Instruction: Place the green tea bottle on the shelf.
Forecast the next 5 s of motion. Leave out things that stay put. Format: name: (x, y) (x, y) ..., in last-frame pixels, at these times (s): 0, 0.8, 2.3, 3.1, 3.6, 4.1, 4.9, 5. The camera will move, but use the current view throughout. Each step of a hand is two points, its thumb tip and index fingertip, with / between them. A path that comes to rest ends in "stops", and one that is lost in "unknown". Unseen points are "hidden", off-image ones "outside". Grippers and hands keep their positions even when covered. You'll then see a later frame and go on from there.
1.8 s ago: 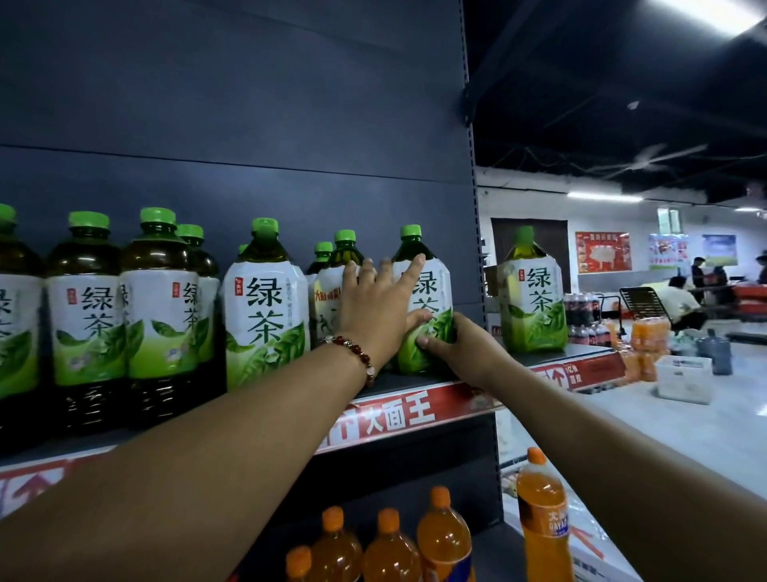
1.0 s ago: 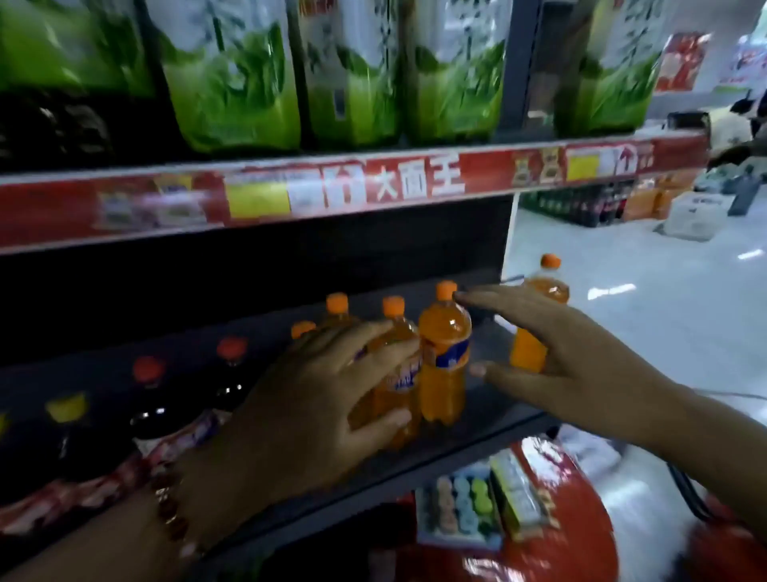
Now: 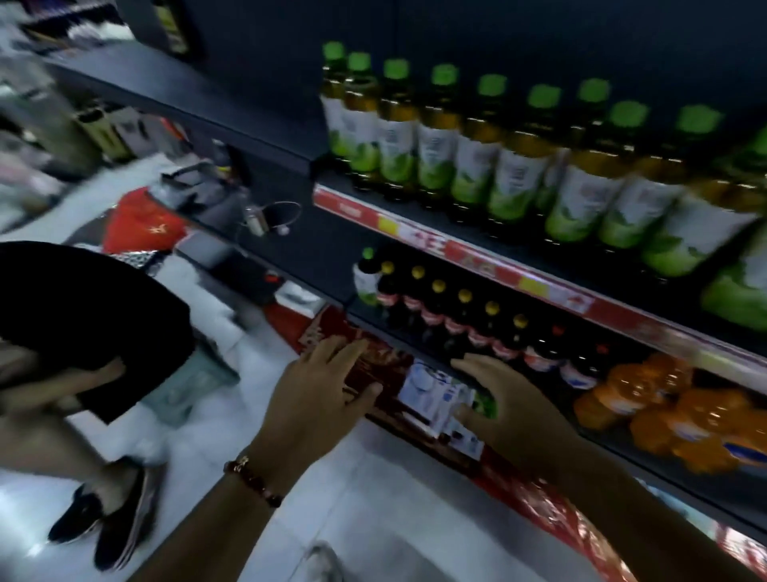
large green tea bottle: (367, 278) (367, 278) (349, 284) (327, 328) (265, 306) (223, 362) (666, 514) (744, 487)
left hand: (378, 382)/(363, 346) (270, 296)/(273, 272) (348, 298)/(354, 277) (321, 315)/(341, 328) (260, 293)/(295, 298) (202, 343)/(253, 345) (688, 527)/(708, 468) (766, 490)/outside
right hand: (452, 400)/(454, 360) (306, 300)/(322, 274) (322, 303)/(343, 284) (320, 344)/(344, 330) (234, 318)/(296, 325) (200, 388)/(245, 377) outside/(700, 560) (709, 548)/outside

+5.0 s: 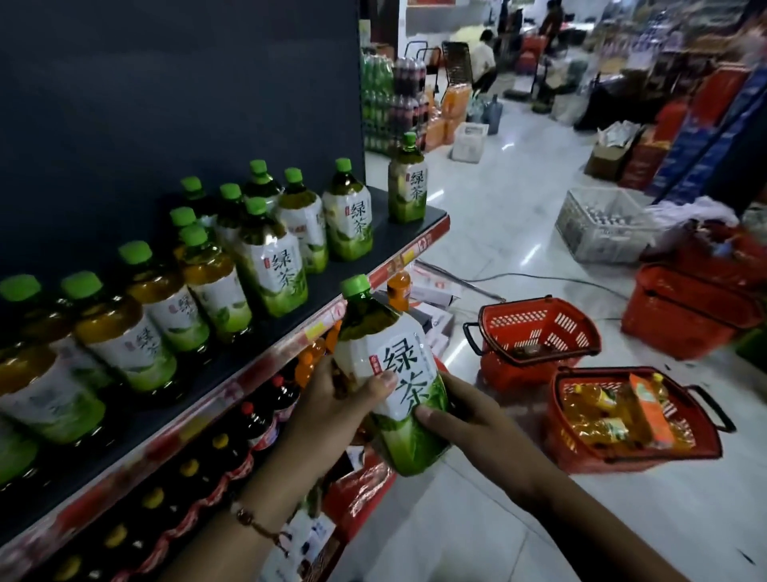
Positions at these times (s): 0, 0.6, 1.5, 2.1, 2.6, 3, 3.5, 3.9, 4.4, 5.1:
large green tea bottle: (389, 378) (419, 221) (390, 193) stops
left hand: (393, 378)/(372, 348) (429, 223)/(408, 213) (411, 210)/(386, 194) (417, 284)/(381, 261) (303, 443)/(217, 441) outside outside outside outside outside
right hand: (415, 410)/(409, 373) (431, 243)/(427, 228) (412, 222)/(403, 201) (416, 259)/(384, 242) (312, 369)/(265, 355) (56, 531)/outside outside outside outside outside

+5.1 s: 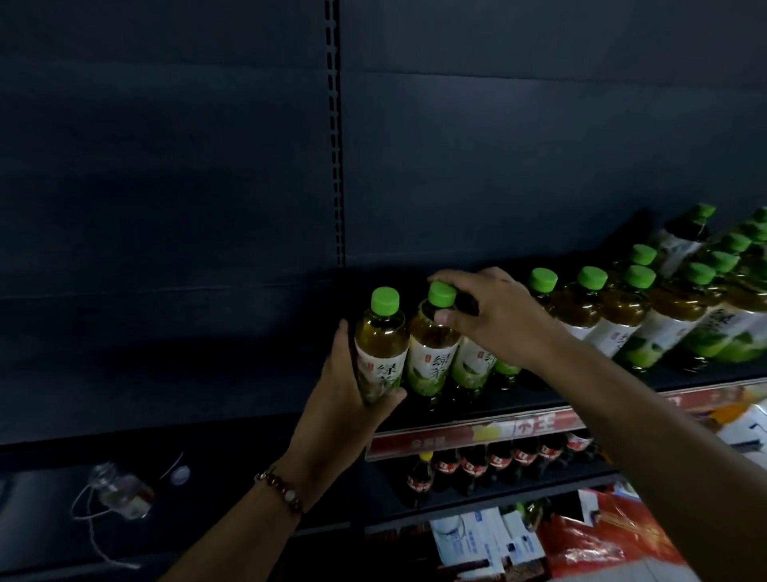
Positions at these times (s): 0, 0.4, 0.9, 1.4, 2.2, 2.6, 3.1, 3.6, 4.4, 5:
small green tea bottle: (473, 360) (473, 360) (473, 360) (481, 343) stops
small green tea bottle: (514, 342) (514, 342) (514, 342) (514, 342) (523, 335) (525, 339) (471, 329) stops
small green tea bottle: (598, 335) (598, 335) (598, 335) (598, 335) (598, 335) (598, 335) (565, 328) (584, 338) (672, 336) (713, 337)
left hand: (403, 391)/(350, 313) (421, 351)/(408, 271) (437, 342)/(417, 246) (452, 345)/(451, 261) (483, 355)/(500, 278) (512, 346)/(522, 264) (551, 337)/(557, 260) (571, 351)/(580, 270) (607, 345)/(610, 274) (638, 340)/(642, 277)
right hand: (436, 309)/(430, 266) (429, 305)/(427, 267) (431, 309)/(422, 265) (478, 304)/(470, 274) (531, 294)/(518, 275) (536, 295)/(523, 261) (580, 300)/(569, 276) (612, 301)/(585, 267) (666, 304)/(637, 262) (684, 302)/(683, 241)

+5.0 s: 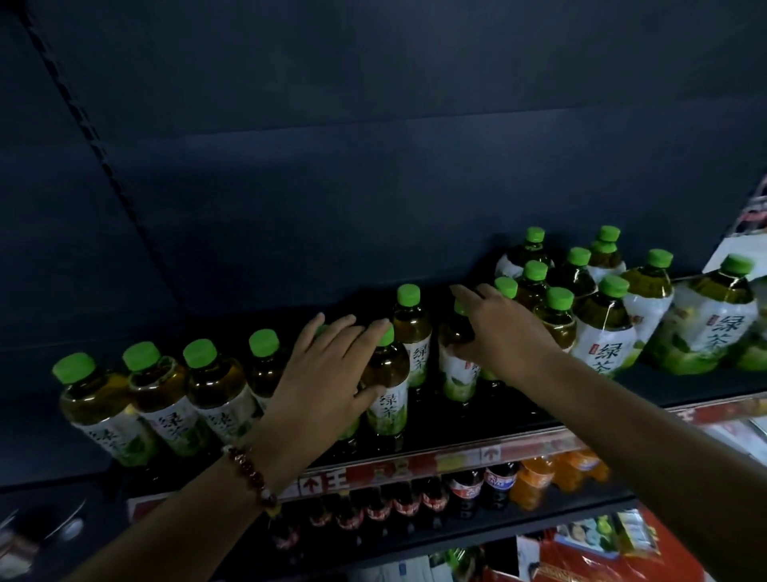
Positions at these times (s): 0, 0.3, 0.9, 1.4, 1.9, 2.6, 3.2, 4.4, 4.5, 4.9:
small green tea bottle: (411, 338) (411, 338) (424, 355) (436, 375) (433, 348) stops
small green tea bottle: (459, 358) (462, 351) (472, 366) (472, 366) (476, 356) (484, 366) stops
small green tea bottle: hidden hidden hidden hidden (514, 312) (514, 312) (514, 312) (548, 357) (547, 357) (554, 361)
small green tea bottle: (554, 322) (554, 322) (554, 322) (554, 322) (554, 322) (554, 322) (569, 336) stops
left hand: (383, 390)/(379, 322) (387, 391)/(381, 318) (384, 389)/(378, 317) (379, 388)/(376, 317) (455, 368)/(449, 292) (506, 350)/(502, 281) (513, 349)/(506, 282) (501, 363)/(480, 301) (500, 363)/(479, 301) (548, 361)/(535, 281)
right hand: (447, 343)/(450, 276) (436, 330)/(448, 268) (409, 324)/(403, 300) (419, 339)/(406, 306) (473, 325)/(456, 288) (522, 282)/(539, 244) (555, 327)/(552, 266) (536, 323)/(533, 311) (536, 326)/(528, 310) (601, 266)/(605, 239)

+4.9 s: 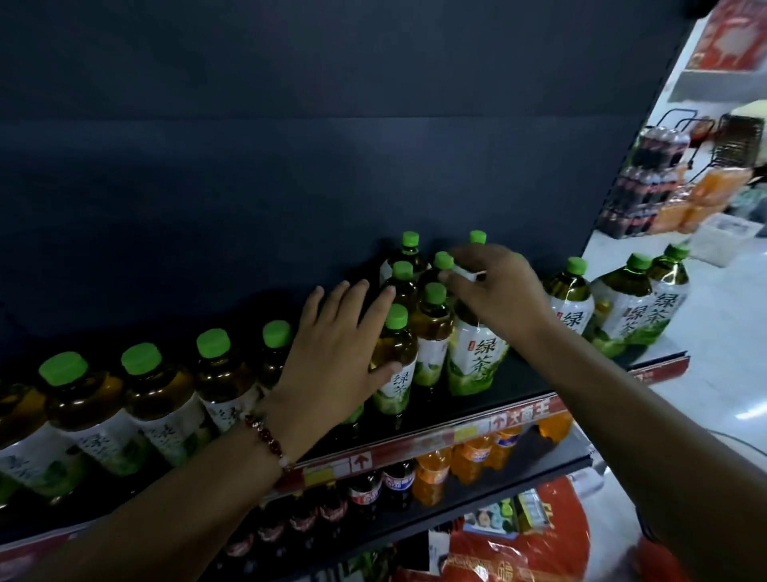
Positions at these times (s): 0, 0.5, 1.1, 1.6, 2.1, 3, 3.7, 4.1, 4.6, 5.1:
large green tea bottle: (567, 305) (567, 305) (567, 305) (567, 305) (567, 305) (567, 305) (567, 305) (574, 311) (592, 291) (636, 273)
large green tea bottle: (511, 290) (511, 290) (511, 290) (511, 290) (511, 290) (511, 290) (511, 290) (511, 290) (511, 290) (527, 307)
large green tea bottle: (477, 341) (477, 341) (477, 341) (477, 341) (477, 341) (477, 341) (477, 341) (483, 346) (487, 340) (494, 340)
small green tea bottle: (430, 336) (430, 336) (433, 338) (441, 352) (443, 351) (456, 342) stops
left hand: (396, 366)/(382, 287) (403, 368)/(390, 302) (408, 366)/(395, 295) (407, 367)/(393, 299) (407, 367)/(394, 301) (361, 351)/(337, 308) (477, 310)/(460, 253) (515, 321)/(497, 274) (504, 330)/(498, 266) (514, 331)/(503, 265)
right hand: (440, 271)/(449, 245) (475, 323)/(478, 267) (430, 311)/(428, 287) (444, 327)/(425, 301) (441, 323)/(422, 290) (405, 289)/(392, 277) (481, 267)/(474, 258) (549, 292)/(548, 243) (558, 284)/(556, 236) (524, 278)/(514, 253)

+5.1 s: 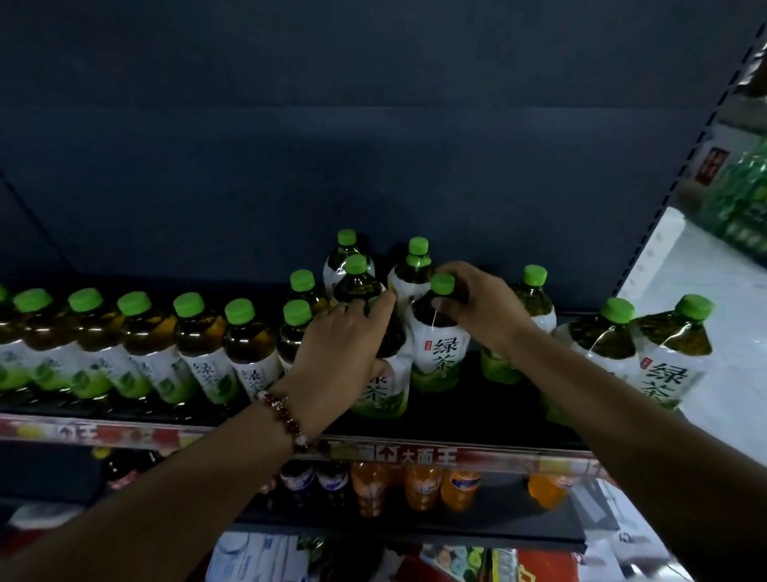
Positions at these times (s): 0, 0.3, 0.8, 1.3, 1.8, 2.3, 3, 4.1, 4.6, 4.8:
large green tea bottle: (437, 336) (460, 363) (455, 372) (438, 372) stops
large green tea bottle: (382, 364) (384, 368) (381, 372) (373, 376) stops
large green tea bottle: (413, 280) (413, 280) (413, 280) (413, 280) (413, 280) (431, 298) stops
large green tea bottle: (348, 264) (348, 264) (348, 264) (348, 264) (348, 264) (348, 264) (348, 264) (351, 270) (425, 170) (496, 178)
left hand: (393, 359)/(388, 281) (394, 363)/(389, 283) (396, 312)/(395, 279) (377, 345)/(368, 296) (382, 370)/(368, 303) (381, 370)/(370, 303) (377, 379)/(366, 304) (376, 367)/(376, 303) (389, 351)/(384, 304) (425, 293)/(421, 229)
right hand: (434, 301)/(435, 271) (454, 323)/(466, 326) (450, 330)/(454, 324) (432, 332)/(434, 320) (417, 243)/(418, 213) (424, 272)/(432, 271) (348, 284)/(337, 254) (341, 249)/(346, 236) (439, 130)/(443, 104) (516, 132)/(523, 99)

